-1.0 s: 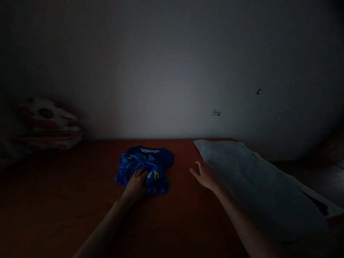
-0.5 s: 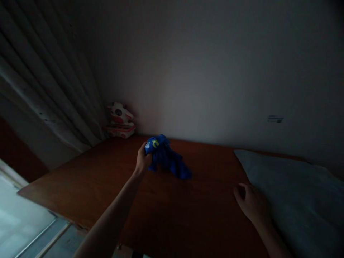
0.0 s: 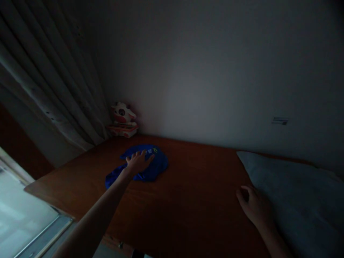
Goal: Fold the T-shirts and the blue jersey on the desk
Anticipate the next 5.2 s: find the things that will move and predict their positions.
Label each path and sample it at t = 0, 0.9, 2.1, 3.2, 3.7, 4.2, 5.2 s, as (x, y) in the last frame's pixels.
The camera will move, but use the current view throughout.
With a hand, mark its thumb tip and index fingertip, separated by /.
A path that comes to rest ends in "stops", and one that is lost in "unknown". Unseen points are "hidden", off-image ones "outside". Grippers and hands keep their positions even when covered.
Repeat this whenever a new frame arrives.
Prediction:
gray T-shirt: (298, 201) (298, 201) (278, 189) (198, 181) (154, 142) (140, 160) (140, 160)
left hand: (152, 157)/(146, 151) (185, 176)/(186, 174) (179, 164)/(179, 160) (184, 176)/(185, 166) (140, 145)/(138, 129) (176, 171)/(179, 166) (181, 171)/(181, 171)
right hand: (239, 190)/(240, 187) (240, 189)/(239, 187) (270, 138)/(250, 139) (236, 173)/(233, 176) (232, 173)/(229, 179) (232, 173)/(227, 178) (326, 216)/(330, 226)

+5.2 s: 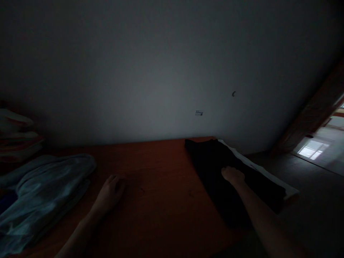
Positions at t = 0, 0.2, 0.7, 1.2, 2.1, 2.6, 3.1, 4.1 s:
black T-shirt: (231, 179) (232, 179) (194, 139) (171, 174) (139, 187) (112, 178) (12, 233) (45, 203)
left hand: (125, 183)/(125, 182) (124, 184)/(127, 182) (129, 185)/(126, 173) (136, 193)/(131, 169) (127, 194)/(129, 173) (101, 187)/(95, 166) outside (134, 188)/(137, 185)
right hand: (222, 169)/(224, 173) (226, 167)/(225, 170) (201, 120)/(193, 118) (177, 181)/(185, 169) (163, 162)/(160, 174) (169, 168)/(169, 171) (168, 170)/(168, 173) (170, 169)/(170, 175)

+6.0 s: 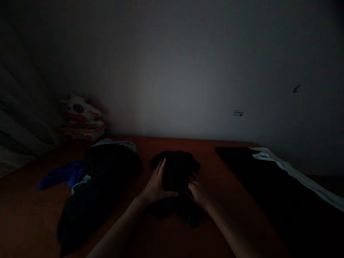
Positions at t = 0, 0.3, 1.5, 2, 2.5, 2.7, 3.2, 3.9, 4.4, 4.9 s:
black T-shirt: (176, 179) (178, 179) (102, 165) (125, 153) stops
black shirt with white trim: (279, 197) (279, 197) (279, 197) (279, 197) (279, 197) (279, 197) (297, 197) (186, 190) (186, 191) (167, 185)
left hand: (177, 195)/(165, 159) (172, 190)/(172, 170) (118, 172)/(107, 157) (154, 174)/(158, 165) (166, 175)/(166, 171) (167, 176)/(168, 171) (167, 177)/(169, 173) (162, 166)/(158, 162) (165, 174)/(162, 171) (131, 136)/(145, 137)
right hand: (185, 189)/(180, 186) (188, 179)/(188, 182) (198, 173)/(199, 175) (199, 171)/(198, 174) (217, 165)/(217, 167) (256, 171)/(262, 173) (283, 180)/(276, 181) (211, 160)/(211, 157) (210, 171)/(208, 172) (214, 173)/(212, 173)

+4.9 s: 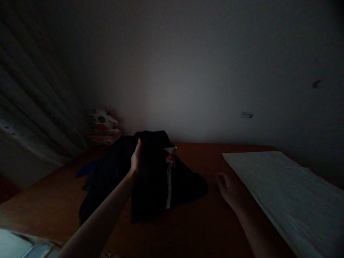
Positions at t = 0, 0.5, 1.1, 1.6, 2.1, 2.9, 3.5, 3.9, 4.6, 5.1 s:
black shirt with white trim: (159, 176) (140, 167) (123, 159) stops
white printed T-shirt: (293, 193) (293, 193) (293, 193) (293, 193) (287, 200) (231, 196) (189, 194) (174, 191) (176, 186) (178, 189)
right hand: (217, 176)/(216, 176) (216, 177)/(215, 177) (217, 173)/(216, 174) (260, 176)/(263, 180) (280, 192)/(286, 192) unknown

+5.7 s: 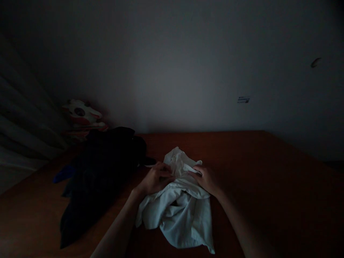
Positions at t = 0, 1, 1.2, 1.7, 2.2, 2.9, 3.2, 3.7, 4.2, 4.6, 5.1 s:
white printed T-shirt: (177, 197) (179, 173) (181, 167) (180, 182) (163, 148) (104, 150) stops
left hand: (176, 181)/(175, 182) (163, 162)/(160, 158) (145, 153)/(146, 153) (177, 191)/(174, 162) (143, 145)/(138, 135) unknown
right hand: (188, 171)/(191, 177) (208, 157)/(205, 157) (221, 154)/(214, 154) (185, 178)/(182, 173) (195, 163)/(196, 164) (191, 165)/(192, 165) (190, 169)/(191, 160) (190, 171)/(190, 171) (193, 172)/(190, 171) (194, 171)/(192, 171) (197, 172)/(194, 171)

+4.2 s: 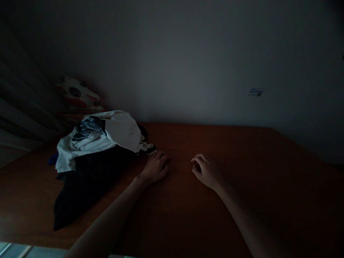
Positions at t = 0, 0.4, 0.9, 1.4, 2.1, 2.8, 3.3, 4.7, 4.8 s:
white printed T-shirt: (101, 135) (101, 135) (101, 135) (101, 135) (101, 135) (103, 128) (184, 162) (179, 162) (179, 160)
left hand: (166, 166)/(170, 159) (164, 165)/(168, 159) (165, 165)/(169, 160) (163, 163)/(166, 160) (111, 147)/(111, 137) (96, 118)/(93, 109) (175, 162)/(175, 154) (151, 144)/(152, 139) (151, 143)/(150, 139)
right hand: (194, 165)/(191, 163) (195, 164)/(193, 164) (198, 166)/(195, 163) (199, 163)/(197, 163) (200, 164)/(198, 163) (205, 158)/(204, 159) (204, 157)/(206, 152) (214, 152)/(214, 148) (214, 152)/(212, 149)

